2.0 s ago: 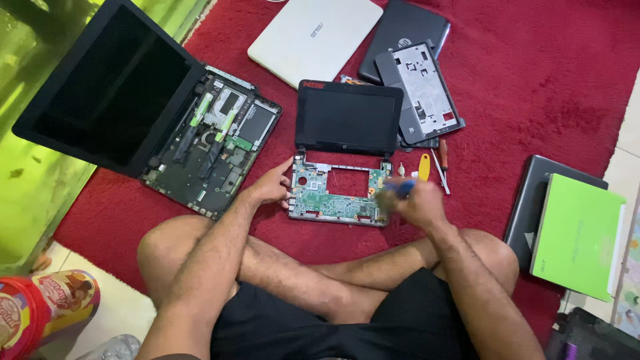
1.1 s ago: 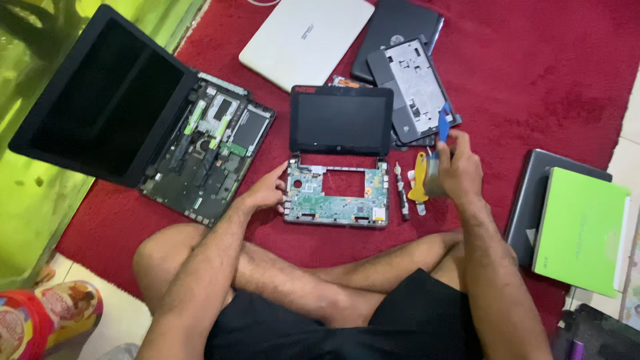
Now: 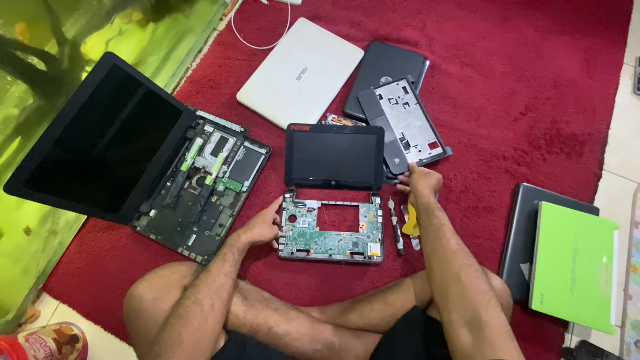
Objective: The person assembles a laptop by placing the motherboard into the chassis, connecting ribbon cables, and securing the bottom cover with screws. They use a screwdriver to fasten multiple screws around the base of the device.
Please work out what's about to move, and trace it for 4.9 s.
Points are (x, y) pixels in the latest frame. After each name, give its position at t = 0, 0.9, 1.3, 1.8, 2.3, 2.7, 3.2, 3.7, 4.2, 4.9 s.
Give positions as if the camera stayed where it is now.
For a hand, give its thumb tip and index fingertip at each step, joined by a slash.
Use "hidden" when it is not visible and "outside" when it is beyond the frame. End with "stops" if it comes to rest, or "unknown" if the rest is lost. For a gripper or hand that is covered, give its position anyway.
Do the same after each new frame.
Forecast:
grey and silver palmrest cover with touchpad: (404, 125) (334, 212) (334, 225) (332, 226) (333, 225) (330, 227) (330, 226) (330, 226) (333, 220) (335, 234)
small black netbook with red sticker: (333, 192) (333, 192) (333, 192) (333, 192) (333, 192) (333, 192) (333, 192) (333, 192) (331, 179) (338, 190)
left hand: (282, 234)/(284, 196) (283, 234)/(285, 201) (279, 216)/(283, 205) (283, 219)/(281, 208) (280, 216)/(282, 203) (282, 218)/(284, 203) (283, 215)/(279, 211) (283, 209)/(284, 210) (282, 201)/(280, 203) (285, 195)/(289, 191)
right hand: (411, 163)/(413, 168) (390, 219)/(394, 215) (384, 233)/(387, 232) (383, 235)/(390, 218) (387, 234)/(387, 215) (382, 236)/(382, 216) (380, 241)/(384, 209) (375, 239)/(383, 212) (383, 216)/(388, 192) (392, 200)/(387, 194)

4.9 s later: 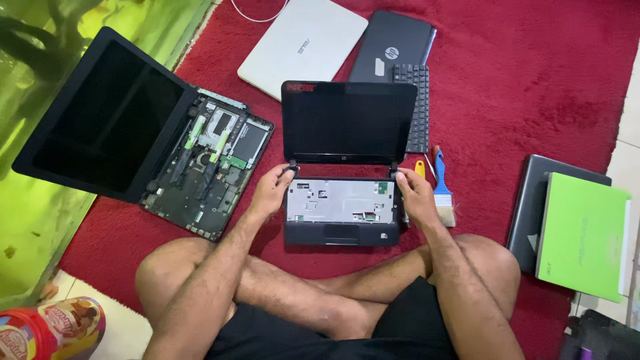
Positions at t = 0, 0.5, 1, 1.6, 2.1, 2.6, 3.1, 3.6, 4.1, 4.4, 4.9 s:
grey and silver palmrest cover with touchpad: (342, 210) (337, 216) (338, 210) (334, 172) (332, 176) (337, 167) (337, 167) (344, 198) (337, 218) (338, 211) (339, 210)
small black netbook with red sticker: (344, 165) (336, 183) (333, 178) (326, 157) (323, 156) (332, 153) (332, 153) (339, 170) (337, 183) (341, 175) (341, 172)
silver and black precision screwdriver: (405, 214) (405, 214) (405, 214) (405, 214) (405, 214) (405, 214) (405, 214) hidden hidden hidden (408, 195)
left hand: (290, 172)/(295, 168) (290, 181)/(293, 185) (286, 176)/(290, 186) (289, 184)/(290, 172) (291, 183)/(292, 176) (277, 174)/(280, 168) (271, 170)/(273, 165) (289, 220)/(291, 207) (301, 232)/(286, 195) (299, 224)/(287, 183) (311, 231)/(314, 197)
right hand: (400, 174)/(395, 169) (386, 192)/(385, 184) (336, 240)/(328, 233) (344, 176)/(336, 176) (314, 182)/(315, 180) (402, 172)/(408, 168) (410, 174)/(415, 164) (393, 189)/(395, 173) (383, 208)/(385, 177) (385, 198)/(387, 172) (401, 200)/(408, 191)

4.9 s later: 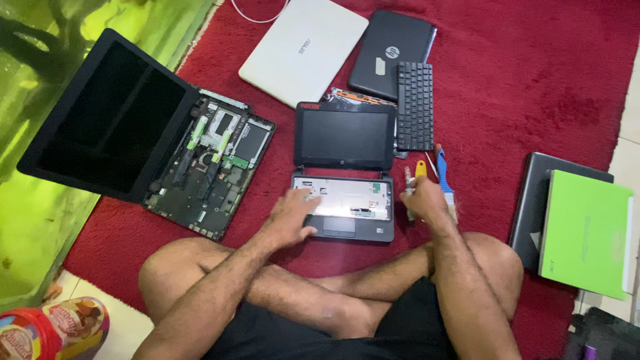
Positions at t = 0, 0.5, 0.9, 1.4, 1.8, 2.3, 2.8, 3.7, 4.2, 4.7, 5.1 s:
silver and black precision screwdriver: (409, 192) (398, 186) (397, 187) (397, 185) (377, 188) (348, 192) (349, 194) (398, 198) (404, 212) (401, 214) (397, 215)
left hand: (312, 228)/(315, 194) (269, 182)/(270, 181) (270, 188)/(270, 189) (264, 179)/(264, 184) (297, 182)/(299, 188) (315, 190)/(315, 188) (318, 197)/(317, 197) (335, 242)/(349, 226) stops
right hand: (402, 197)/(409, 188) (392, 197)/(396, 189) (391, 198)/(397, 184) (392, 196)/(397, 182) (386, 203)/(374, 176) (353, 196)/(352, 187) (352, 199)/(354, 188) (395, 199)/(399, 195) (403, 210)/(409, 210) (402, 213)/(404, 213) (394, 214)/(398, 213)

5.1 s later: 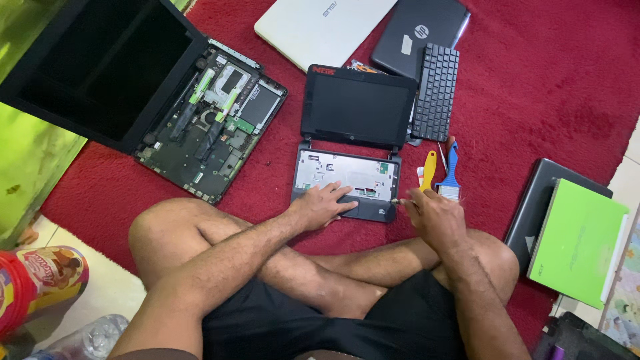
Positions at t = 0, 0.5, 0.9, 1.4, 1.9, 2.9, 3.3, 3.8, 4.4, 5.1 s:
silver and black precision screwdriver: (406, 203) (403, 201) (401, 201) (402, 200) (405, 200) (404, 200) (406, 197) (403, 200) (424, 184) (420, 183)
left hand: (338, 218)/(355, 204) (326, 180)/(328, 175) (271, 155)/(271, 152) (271, 160)/(267, 164) (268, 151)/(261, 159) (375, 185)/(372, 195) (377, 191)/(372, 193) (373, 189)/(375, 192) (379, 194)/(378, 194) (379, 191)/(378, 189)
right hand: (404, 202)/(408, 201) (401, 199)/(404, 194) (403, 200)/(408, 196) (399, 201)/(396, 185) (404, 202)/(407, 192) (405, 202)/(402, 186) (404, 203)/(397, 181) (401, 200)/(404, 195) (417, 183)/(427, 177) (416, 182)/(434, 173)

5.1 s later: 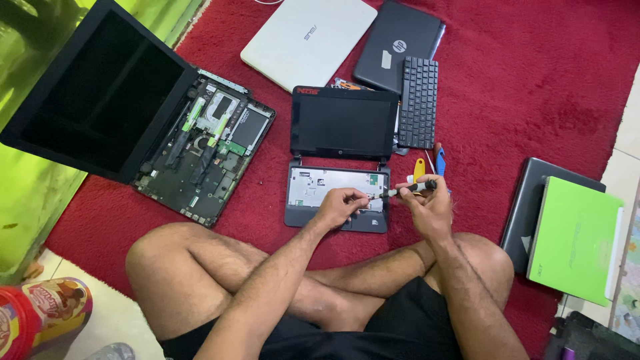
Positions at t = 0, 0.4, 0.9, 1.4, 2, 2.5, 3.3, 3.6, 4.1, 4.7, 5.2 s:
silver and black precision screwdriver: (406, 190) (403, 188) (405, 189) (398, 192) (392, 193) (392, 193) (393, 193) stops
left hand: (368, 201)/(368, 199) (366, 200)/(367, 194) (368, 200)/(365, 181) (367, 199)/(366, 184) (258, 165)/(261, 162) (261, 181)/(253, 182) (259, 171)/(256, 177) (257, 173)/(257, 176) (265, 173)/(261, 175) (307, 168)/(307, 178) (350, 184)/(350, 187)
right hand: (403, 190)/(419, 179) (399, 191)/(417, 177) (405, 191)/(418, 179) (392, 192)/(398, 181) (393, 197)/(389, 170) (391, 197)/(390, 174) (388, 194)/(388, 171) (390, 194)/(390, 170) (394, 191)/(398, 178) stops

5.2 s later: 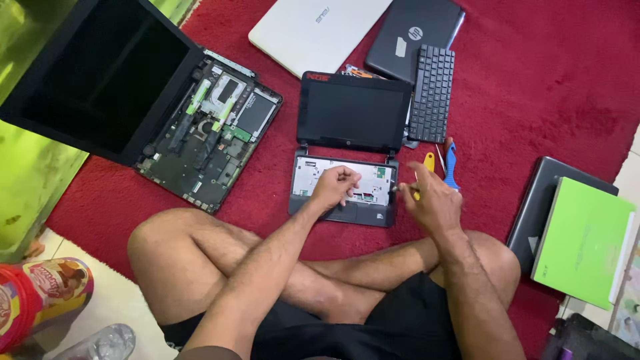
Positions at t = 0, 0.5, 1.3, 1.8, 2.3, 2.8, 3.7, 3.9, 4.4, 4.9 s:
silver and black precision screwdriver: (407, 187) (407, 187) (401, 179) (402, 178) (404, 170) (396, 172) (390, 174) (391, 174) (388, 171) (385, 168)
left hand: (358, 178)/(357, 180) (352, 170)/(355, 180) (363, 183)/(362, 183) (364, 182)/(363, 183) (366, 182)/(364, 166) (361, 187)/(365, 169) (356, 185)/(365, 171) (355, 185)/(364, 172) (288, 151)/(293, 149) (269, 170)/(270, 167)
right hand: (402, 186)/(408, 170) (403, 190)/(406, 174) (399, 181)/(422, 169) (399, 179)/(423, 165) (399, 173)/(415, 160) (395, 172)/(403, 164) (388, 178)/(388, 168) (387, 176)/(390, 167) (377, 169)/(374, 157) (383, 171)/(380, 152)

